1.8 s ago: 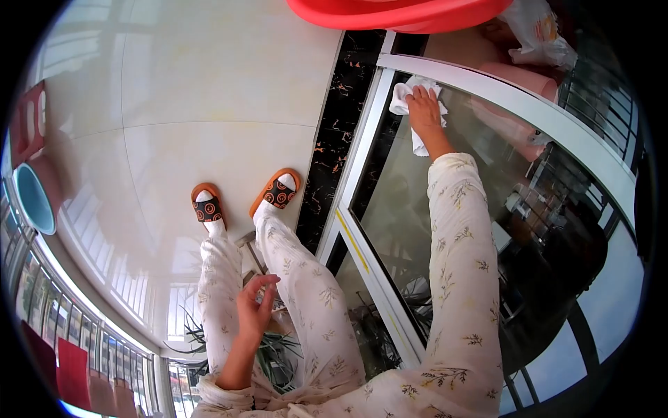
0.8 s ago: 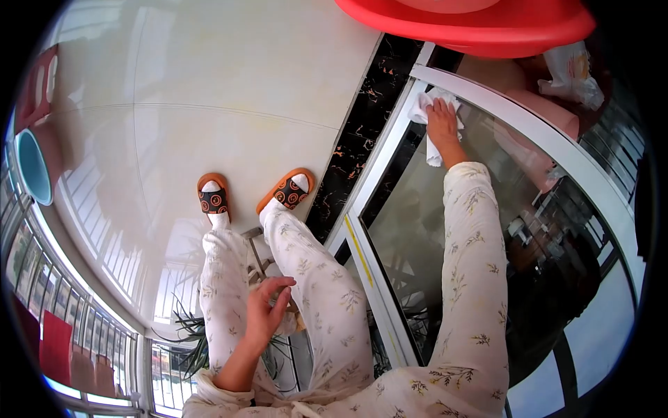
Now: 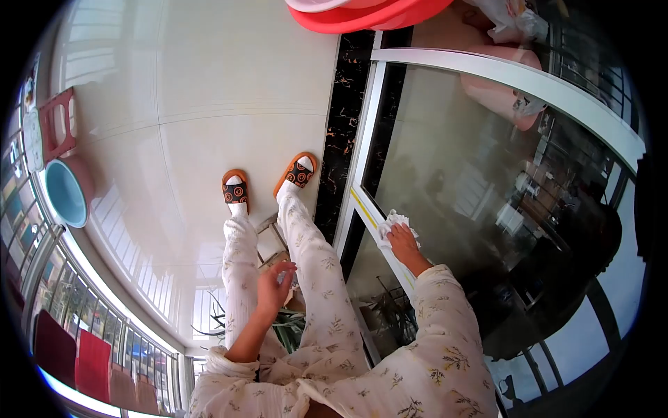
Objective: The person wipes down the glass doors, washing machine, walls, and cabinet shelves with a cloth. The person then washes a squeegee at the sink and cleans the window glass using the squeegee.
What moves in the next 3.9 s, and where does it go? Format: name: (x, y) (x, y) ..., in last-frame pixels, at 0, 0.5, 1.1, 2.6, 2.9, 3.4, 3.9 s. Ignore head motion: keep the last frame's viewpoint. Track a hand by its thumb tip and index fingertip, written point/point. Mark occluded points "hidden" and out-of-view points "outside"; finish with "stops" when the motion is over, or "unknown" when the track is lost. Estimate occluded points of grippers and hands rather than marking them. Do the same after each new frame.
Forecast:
white cloth: (396, 227) (595, 330) hidden hidden hidden outside hidden
left hand: (290, 272)/(292, 268) (250, 373)/(253, 370) unknown
right hand: (393, 240)/(389, 236) (584, 341)/(594, 329) unknown

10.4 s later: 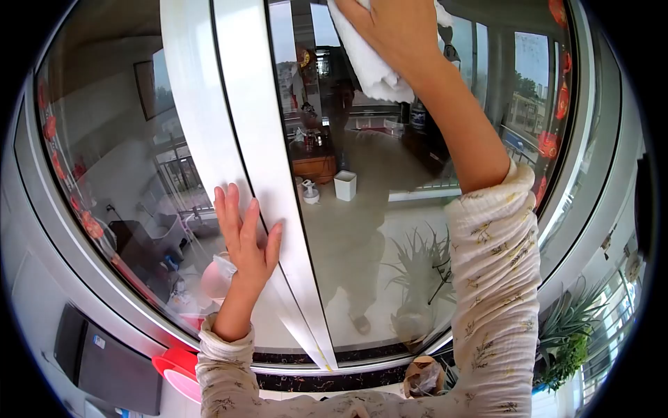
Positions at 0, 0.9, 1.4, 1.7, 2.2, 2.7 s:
white cloth: (376, 52) (286, 108) (321, 172) (495, 183) (393, 253) (442, 317)
left hand: (273, 220)/(252, 197) (245, 217)/(220, 182) (282, 223)/(245, 184) (282, 218)/(261, 183) (273, 209)/(261, 184) (247, 203)/(225, 182)
right hand: outside (303, 150)/(288, 103) (320, 211)/(315, 177) (471, 204)/(496, 189) (377, 274)/(399, 260) (445, 306)/(449, 308)

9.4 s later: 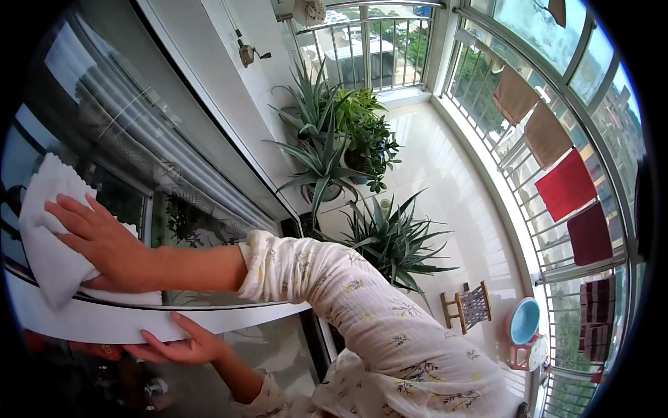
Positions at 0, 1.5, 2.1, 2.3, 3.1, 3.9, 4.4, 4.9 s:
white cloth: (61, 230) (139, 230) (119, 231) (192, 228) (385, 299) (393, 352) (400, 370) (472, 292)
left hand: (166, 315)/(138, 326) (160, 310)/(139, 310) (166, 296)/(140, 302) (165, 295)/(142, 300) (333, 318)/(319, 306) (392, 366)/(389, 352) (375, 377)/(380, 368) (415, 321)/(412, 318)
right hand: (93, 280)/(64, 231) (162, 266)/(141, 226) (145, 265)/(126, 231) (194, 254)/(190, 222) (403, 278)/(375, 285) (405, 357)/(402, 336) (420, 361)/(403, 346) (469, 309)/(471, 295)

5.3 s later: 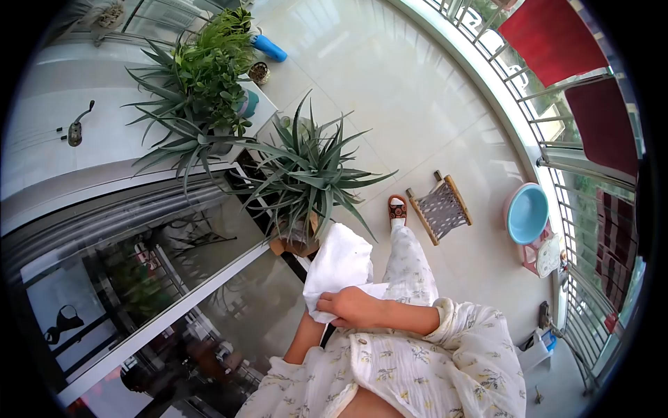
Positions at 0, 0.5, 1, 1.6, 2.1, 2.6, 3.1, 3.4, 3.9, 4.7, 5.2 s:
white cloth: (339, 269) (362, 248) (284, 287) (220, 380) (139, 372) (81, 400) (121, 359) (150, 333) (124, 396) (192, 351) outside
left hand: (322, 263)/(338, 252) (325, 250)/(346, 242) (292, 305)/(292, 293) (224, 380)/(213, 373) (223, 402)/(210, 400) (222, 399)/(217, 395) (208, 374)/(203, 371) (208, 369)/(204, 365) (227, 396)/(221, 396) outside outside
right hand: (334, 322)/(326, 309) (355, 288)/(347, 272) (295, 315)/(271, 287) (213, 381)/(199, 371) (137, 374)/(125, 364) unknown

